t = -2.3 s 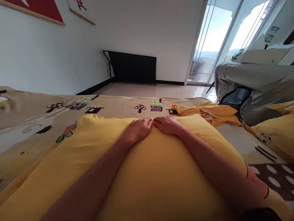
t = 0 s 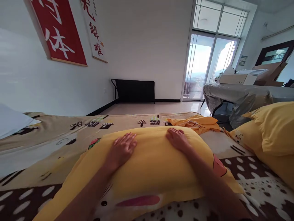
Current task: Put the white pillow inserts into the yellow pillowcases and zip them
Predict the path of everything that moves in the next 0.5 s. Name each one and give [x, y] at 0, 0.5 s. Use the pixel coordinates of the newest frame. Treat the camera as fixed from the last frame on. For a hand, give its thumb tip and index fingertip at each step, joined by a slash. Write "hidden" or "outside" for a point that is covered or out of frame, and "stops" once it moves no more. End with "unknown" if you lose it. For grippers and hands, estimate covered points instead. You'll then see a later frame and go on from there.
left hand: [135, 143]/[135, 135] [81, 173]/[85, 156]
right hand: [168, 134]/[167, 134] [198, 141]/[195, 136]

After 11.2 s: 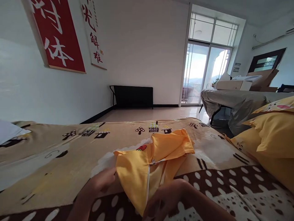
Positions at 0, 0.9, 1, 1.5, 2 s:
left hand: [119, 175]/[121, 176] [130, 158]/[136, 150] [131, 160]/[140, 145] [136, 168]/[142, 165] [134, 163]/[134, 165]
right hand: outside/[146, 220] [151, 202]/[142, 180] outside/[132, 218] outside [173, 158]/[169, 156]

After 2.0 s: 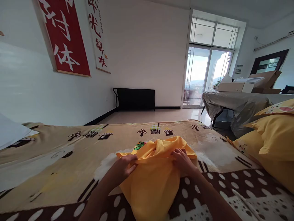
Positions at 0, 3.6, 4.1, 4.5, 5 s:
empty yellow zippered pillowcase: [154, 172] [132, 166] [145, 172] [158, 178] [157, 196]
right hand: [174, 160]/[170, 158] [237, 138]/[292, 130] unknown

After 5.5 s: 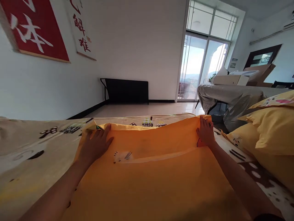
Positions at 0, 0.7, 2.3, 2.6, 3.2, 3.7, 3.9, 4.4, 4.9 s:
right hand: [199, 127]/[201, 116] [198, 141]/[197, 137] [214, 182]/[205, 166] [156, 186]/[155, 171] [224, 180]/[218, 169] outside outside [156, 188]/[149, 176] [156, 197]/[151, 183]

